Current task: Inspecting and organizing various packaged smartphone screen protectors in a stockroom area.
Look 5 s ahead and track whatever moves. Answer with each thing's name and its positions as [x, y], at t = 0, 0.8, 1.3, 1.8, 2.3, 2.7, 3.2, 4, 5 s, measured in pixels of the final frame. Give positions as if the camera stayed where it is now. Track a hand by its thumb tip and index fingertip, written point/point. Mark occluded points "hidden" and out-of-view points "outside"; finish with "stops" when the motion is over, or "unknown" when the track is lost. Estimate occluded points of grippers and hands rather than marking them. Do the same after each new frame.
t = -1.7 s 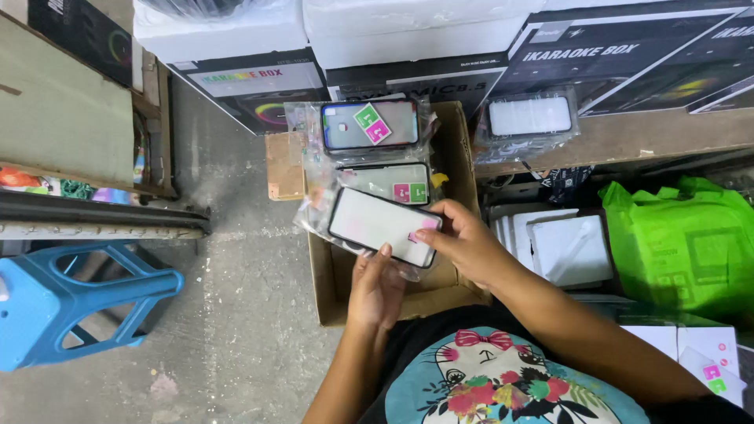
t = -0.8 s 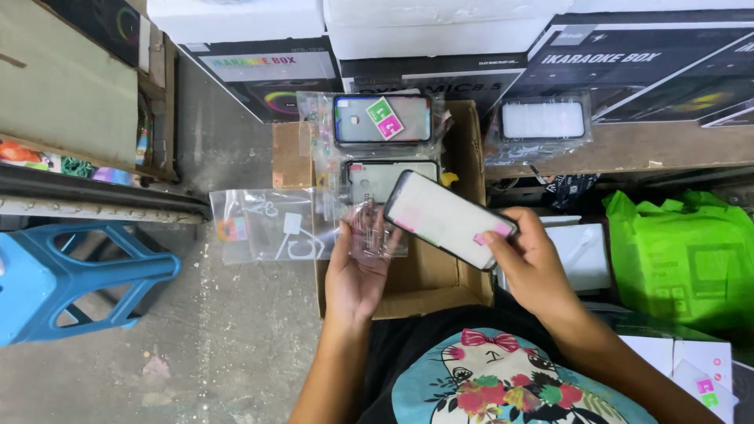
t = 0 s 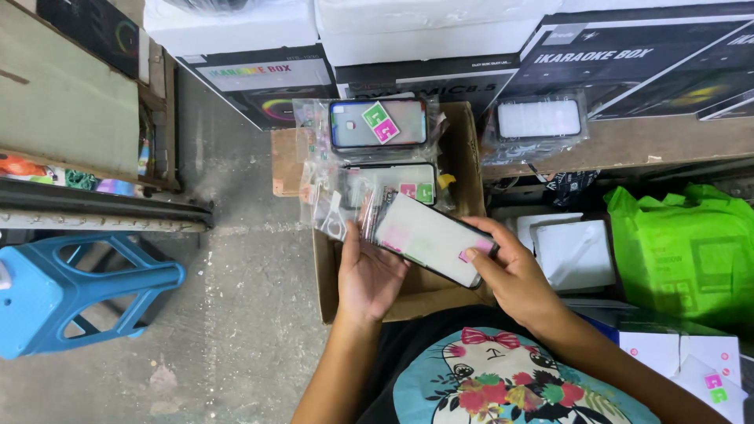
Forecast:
black-framed screen protector with white backing and pink sticker: [435, 238] [426, 244] [409, 234] [412, 234] [411, 224] [412, 219] [423, 221] [437, 210] [558, 130]
clear plastic sleeve with white print and orange label: [356, 208] [349, 201] [367, 206] [378, 210] [406, 218] [408, 213] [419, 215] [428, 206] [548, 130]
left hand: [349, 223]/[379, 198] [382, 222]/[390, 212] [392, 225]/[396, 214] [399, 228]/[405, 218] [427, 245]/[432, 231] [427, 244]/[431, 231] [449, 261]/[452, 246] [464, 239]/[466, 233] [498, 164]/[495, 162]
right hand: [468, 255]/[464, 224] [458, 261]/[455, 245] [454, 274]/[462, 221] [453, 278]/[460, 223] [448, 272]/[459, 219] [468, 275]/[465, 253] [463, 254]/[474, 247] [496, 231]/[484, 228] [590, 140]/[598, 129]

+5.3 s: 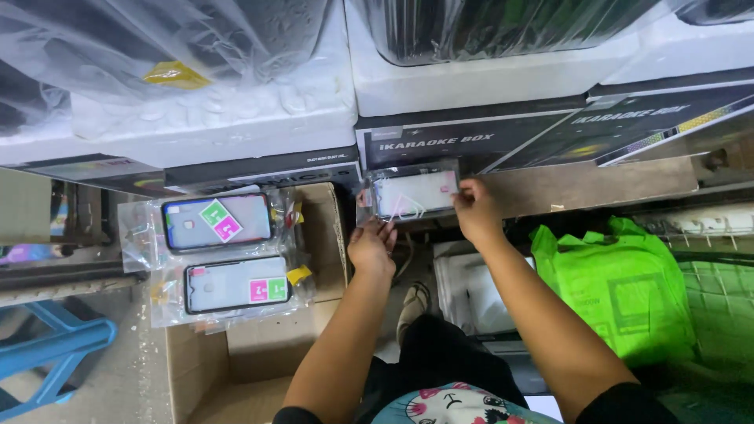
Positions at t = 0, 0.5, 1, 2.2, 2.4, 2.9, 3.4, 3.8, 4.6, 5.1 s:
black-framed screen protector with white backing and pink sticker: [416, 193] [424, 194] [413, 197] [378, 212] stops
clear plastic sleeve with white print and orange label: [410, 193] [416, 194] [408, 199] [374, 216] stops
black-framed screen protector with pink and green wipes: [237, 284] [237, 284] [237, 284] [237, 284] [232, 294] [226, 299] [221, 313] [217, 322] [216, 309] [211, 310]
clear plastic sleeve with white print and yellow label: [227, 289] [227, 289] [227, 289] [227, 289] [228, 292] [224, 297] [218, 311] [201, 325] [217, 306] [220, 305]
left hand: [372, 220]/[374, 217] [381, 218]/[382, 216] [379, 225]/[368, 226] [227, 320]/[234, 316] [231, 315]/[234, 321] [233, 318]/[231, 319] [222, 319]/[233, 308] [210, 332]/[217, 315] [207, 320]/[228, 302] [206, 323]/[218, 308]
right hand: [452, 196]/[463, 185] [463, 199]/[470, 188] [450, 199]/[461, 185] [281, 302]/[291, 301] [284, 310]/[291, 308] [285, 300]/[292, 281] [276, 311]/[280, 303] [260, 312]/[257, 298] [309, 312]/[298, 323] [286, 315]/[280, 307]

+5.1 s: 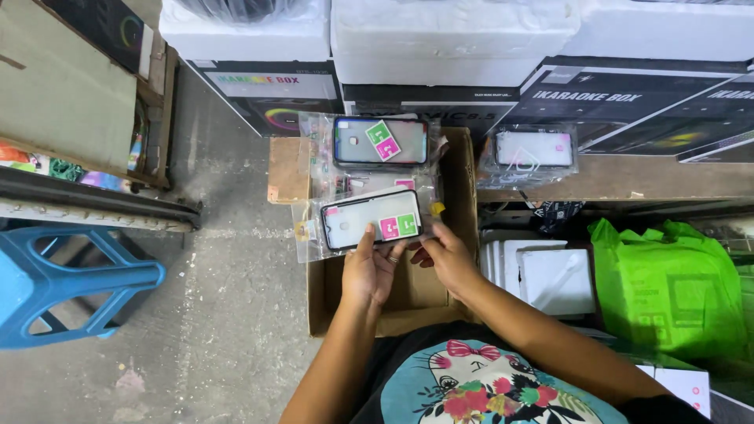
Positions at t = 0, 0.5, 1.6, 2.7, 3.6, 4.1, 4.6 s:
black-framed screen protector with pink and green wipes: [371, 219] [349, 221] [412, 256] [414, 259] [403, 247] [415, 225] [439, 239]
clear plastic sleeve with white print and yellow label: [363, 223] [341, 227] [401, 254] [400, 254] [385, 245] [365, 243] [320, 243]
left hand: [369, 228]/[374, 219] [348, 229]/[352, 221] [406, 260]/[411, 252] [405, 262]/[414, 254] [403, 261]/[404, 247] [409, 265]/[407, 249] [351, 243]/[348, 234]
right hand: [422, 239]/[415, 232] [417, 246]/[420, 209] [447, 242]/[439, 231] [457, 238]/[451, 228] [441, 253]/[441, 244] [454, 239]/[454, 229] [474, 255]/[478, 244]

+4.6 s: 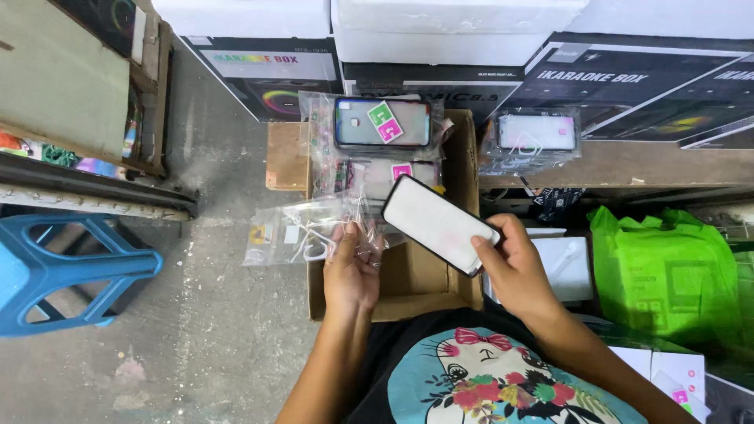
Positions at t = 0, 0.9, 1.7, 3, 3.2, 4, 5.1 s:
black-framed screen protector with pink and green wipes: [439, 225] [450, 225] [445, 227] [438, 242] [435, 236] [410, 230] [422, 204]
clear plastic sleeve with white print and yellow label: [318, 231] [352, 216] [353, 227] [343, 201] [342, 194] [375, 195] [418, 200]
left hand: [351, 230]/[347, 221] [373, 227]/[372, 216] [359, 226]/[389, 232] [374, 221]/[391, 210] [386, 224]/[393, 201] [395, 225]/[400, 209] [427, 247]/[430, 219]
right hand: [475, 240]/[480, 230] [486, 241]/[493, 230] [480, 243]/[483, 231] [460, 261]/[464, 231] [459, 252]/[486, 201] [443, 270]/[453, 233] [472, 278]/[467, 238]

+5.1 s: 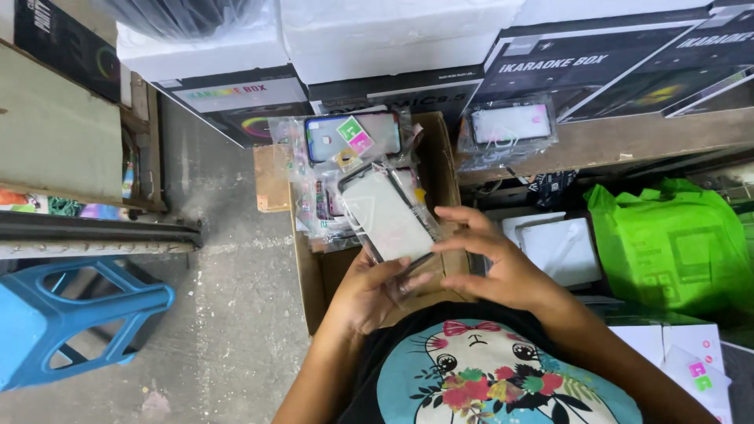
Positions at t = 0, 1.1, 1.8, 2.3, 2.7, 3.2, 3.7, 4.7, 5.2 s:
black-framed screen protector with pink and green wipes: [388, 219] [413, 239] [478, 203] [525, 134] [507, 129] [511, 121] stops
clear plastic sleeve with white print and yellow label: [384, 216] [406, 234] [463, 199] [511, 135] [496, 132] [501, 125] stops
pink-edged screen protector in clear sleeve: [365, 197] [365, 197] [365, 197] [365, 197] [365, 197] [365, 197] [365, 197] [365, 204] [360, 221]
left hand: [402, 259]/[403, 230] [442, 272]/[433, 252] [440, 223]/[435, 227] [476, 162]/[483, 167] [462, 159]/[462, 158] [464, 156]/[466, 154] [426, 210]/[426, 208] [356, 223]/[358, 233] [352, 226]/[359, 220]
right hand: [448, 285]/[437, 247] [461, 239]/[452, 239] [517, 212]/[506, 215] [561, 143]/[559, 136] [538, 129]/[549, 119] [538, 125]/[551, 112] [494, 144]/[497, 142] [413, 214]/[423, 207] [415, 227]/[419, 220]

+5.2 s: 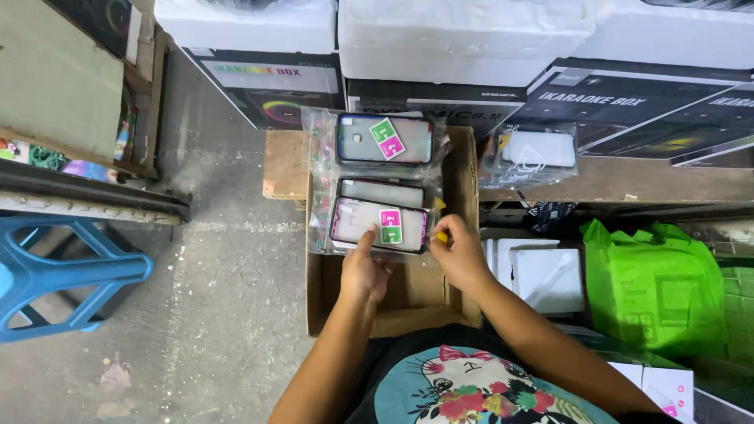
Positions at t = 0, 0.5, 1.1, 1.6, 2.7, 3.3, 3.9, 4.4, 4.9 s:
pink-edged screen protector in clear sleeve: [378, 225] [372, 238] [387, 244] [402, 250] [413, 247] [410, 246] [419, 260] [412, 257] [427, 263]
left hand: [371, 229]/[377, 224] [358, 243]/[374, 236] [372, 247]/[393, 239] [388, 251]/[409, 247] [396, 252]/[421, 248] [395, 251]/[416, 243] [406, 257]/[415, 243] [398, 248]/[408, 237] [412, 250]/[414, 234]
right hand: [434, 240]/[438, 233] [436, 241]/[436, 224] [450, 241]/[433, 235] [454, 258]/[443, 240] [451, 259]/[453, 229] [452, 259]/[453, 229] [456, 282]/[430, 239] [457, 277]/[461, 235] [464, 268]/[457, 247]

